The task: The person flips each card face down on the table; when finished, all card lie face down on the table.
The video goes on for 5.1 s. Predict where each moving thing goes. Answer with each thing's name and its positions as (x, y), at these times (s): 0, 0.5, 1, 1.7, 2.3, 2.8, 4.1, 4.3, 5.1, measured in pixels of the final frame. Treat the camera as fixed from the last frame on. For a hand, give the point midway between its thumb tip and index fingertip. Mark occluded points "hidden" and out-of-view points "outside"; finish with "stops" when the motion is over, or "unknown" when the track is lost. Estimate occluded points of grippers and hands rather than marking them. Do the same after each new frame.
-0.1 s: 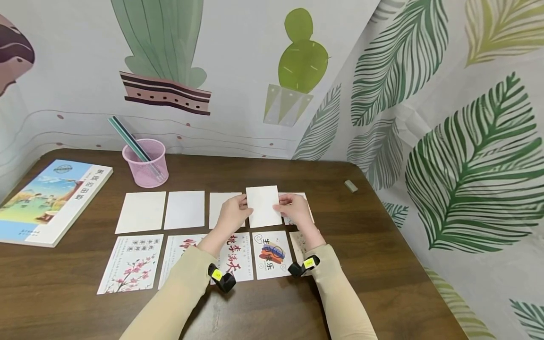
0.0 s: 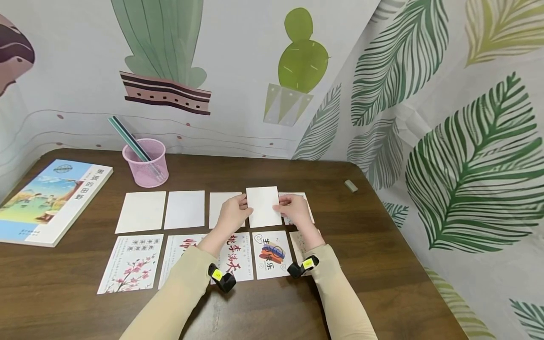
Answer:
small plum blossom card: (303, 206) (303, 206) (303, 206) (303, 206) (303, 206) (304, 206) (302, 203) (305, 201) (302, 191)
left hand: (250, 202) (251, 203) (254, 206) (259, 205) (287, 210) (295, 210) (294, 210) (296, 206) (309, 197)
right hand: (276, 204) (275, 206) (275, 205) (285, 203) (309, 205) (309, 209) (305, 206) (308, 203) (299, 198)

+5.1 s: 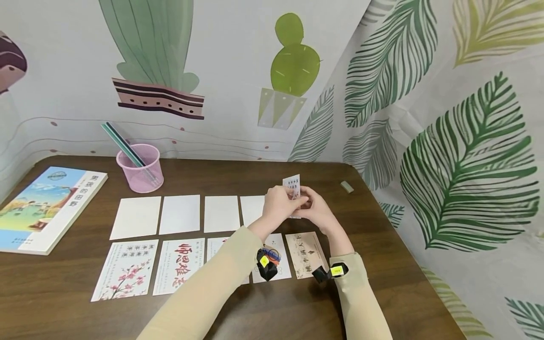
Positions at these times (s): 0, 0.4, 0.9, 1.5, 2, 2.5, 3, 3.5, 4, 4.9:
small plum blossom card: (292, 194) (293, 196) (298, 199) (297, 206) (294, 209) stops
left hand: (304, 198) (299, 196) (292, 199) (285, 204) (282, 207) (284, 208) (284, 209) (286, 211) (233, 212) (123, 227)
right hand: (294, 200) (296, 202) (309, 195) (307, 202) (306, 205) (304, 205) (305, 205) (301, 202) (250, 208) (156, 242)

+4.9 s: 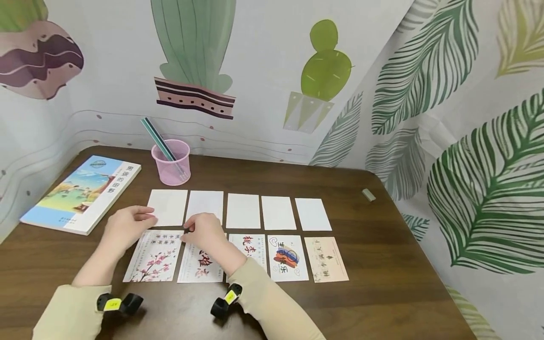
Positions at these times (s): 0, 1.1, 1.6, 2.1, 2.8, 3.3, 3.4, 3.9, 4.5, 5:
large plum blossom card: (155, 256) (155, 256) (154, 255) (153, 254) (154, 250) (160, 235) (161, 231) (163, 218) (158, 217) (152, 227)
left hand: (154, 216) (143, 240) (143, 241) (142, 241) (143, 238) (157, 217) (161, 215) (163, 206) (156, 207) (144, 216)
right hand: (183, 233) (175, 242) (176, 243) (173, 238) (167, 241) (174, 227) (174, 224) (165, 215) (160, 217) (182, 211)

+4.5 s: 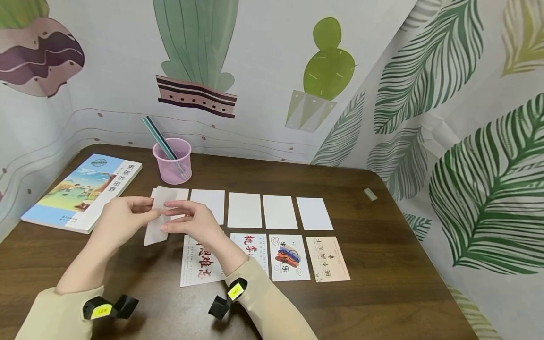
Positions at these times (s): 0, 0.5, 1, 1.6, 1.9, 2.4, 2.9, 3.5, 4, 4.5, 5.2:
large plum blossom card: (160, 216) (154, 226) (152, 239) (153, 250) (153, 251) (152, 251) (153, 252) (158, 258) stops
left hand: (158, 206) (146, 215) (145, 229) (144, 231) (145, 233) (143, 233) (143, 233) (174, 230) (186, 233) (188, 233) (185, 229)
right hand: (161, 216) (183, 210) (176, 223) (175, 230) (176, 230) (178, 229) (179, 227) (207, 224) (223, 232) (220, 237) (220, 238)

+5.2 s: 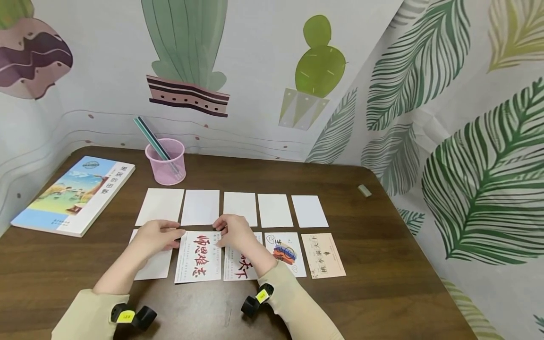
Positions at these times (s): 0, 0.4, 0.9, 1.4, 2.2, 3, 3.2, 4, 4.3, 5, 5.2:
card with four red calligraphy characters: (199, 256) (199, 255) (199, 254) (197, 251) (195, 227) (201, 222) (202, 222) (198, 237) (198, 240) (197, 250) (197, 251)
left hand: (179, 230) (183, 233) (189, 241) (190, 242) (189, 215) (195, 203) (196, 204) (183, 217) (184, 224) (184, 234) (183, 235)
right hand: (215, 237) (215, 237) (215, 236) (215, 235) (198, 219) (196, 211) (205, 210) (207, 225) (207, 230) (217, 232) (218, 234)

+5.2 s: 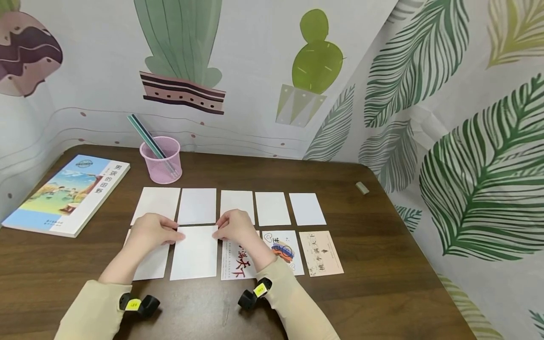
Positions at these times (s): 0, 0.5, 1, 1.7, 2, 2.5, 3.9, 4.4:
card with four red calligraphy characters: (194, 251) (192, 252) (192, 253) (198, 262) stops
left hand: (180, 234) (177, 235) (183, 231) (221, 231) (231, 228) (235, 237) (234, 244) (234, 244)
right hand: (215, 233) (214, 234) (213, 231) (254, 222) (258, 226) (257, 232) (254, 237) (253, 240)

